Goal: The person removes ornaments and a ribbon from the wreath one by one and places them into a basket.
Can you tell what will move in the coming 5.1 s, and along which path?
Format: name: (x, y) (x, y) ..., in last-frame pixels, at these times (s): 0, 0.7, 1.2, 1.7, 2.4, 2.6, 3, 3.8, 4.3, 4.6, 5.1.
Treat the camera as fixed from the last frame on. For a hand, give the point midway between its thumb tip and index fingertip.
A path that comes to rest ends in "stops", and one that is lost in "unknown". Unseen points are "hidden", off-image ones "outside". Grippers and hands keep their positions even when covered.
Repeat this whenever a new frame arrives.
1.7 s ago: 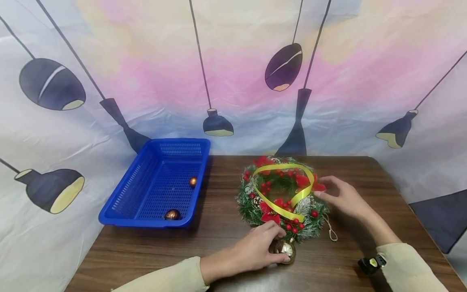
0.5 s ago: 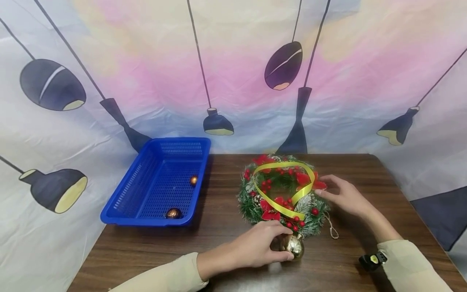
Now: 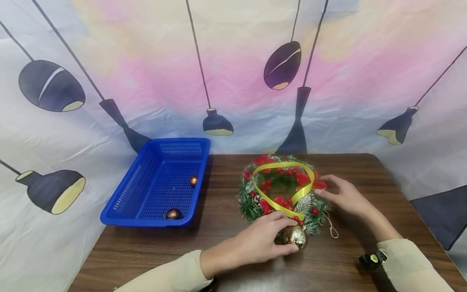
gold ball ornament: (296, 238) (291, 212) (295, 204) (297, 200) (306, 207) (308, 208) (309, 212) (315, 211) (303, 198) (291, 188) (255, 159)
left hand: (294, 237) (290, 212) (293, 203) (296, 200) (305, 207) (307, 207) (309, 211) (313, 209) (301, 197) (287, 186) (251, 159)

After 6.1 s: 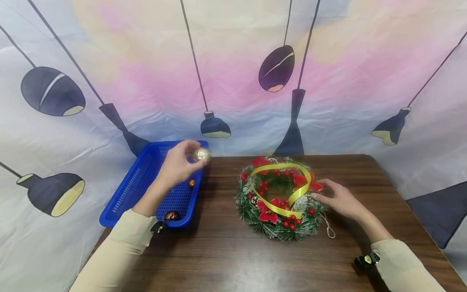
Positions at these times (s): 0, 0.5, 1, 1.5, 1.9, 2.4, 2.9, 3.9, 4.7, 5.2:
gold ball ornament: (203, 155) (197, 162) (189, 168) (185, 176) (186, 182) (186, 183) (185, 187) hidden (186, 191) (186, 191)
left hand: (196, 154) (190, 160) (182, 168) (178, 176) (181, 181) (181, 182) (181, 186) (206, 166) (245, 160) (252, 165)

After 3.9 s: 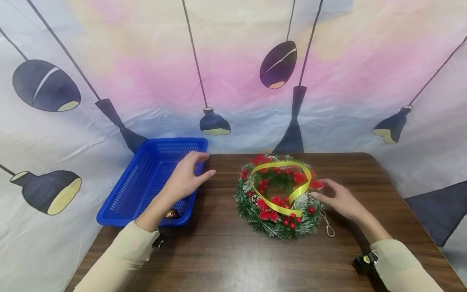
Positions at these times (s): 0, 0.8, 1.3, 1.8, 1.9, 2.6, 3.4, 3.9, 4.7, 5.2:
yellow ribbon: (279, 182) (279, 182) (279, 182) (278, 182) (278, 182) (277, 182) (274, 181) (270, 179) (254, 171) (241, 163)
left hand: (206, 164) (246, 158) (252, 163) (253, 167) (253, 167) (251, 167) (247, 164) (242, 163) (226, 152) (215, 143)

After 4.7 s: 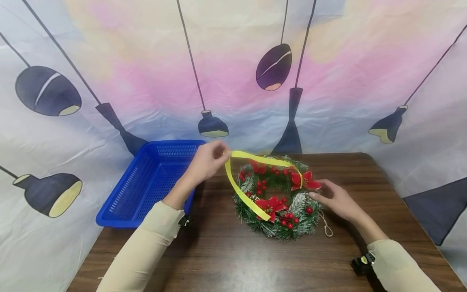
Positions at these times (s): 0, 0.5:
yellow ribbon: (252, 172) (239, 164)
left hand: (224, 154) (212, 145)

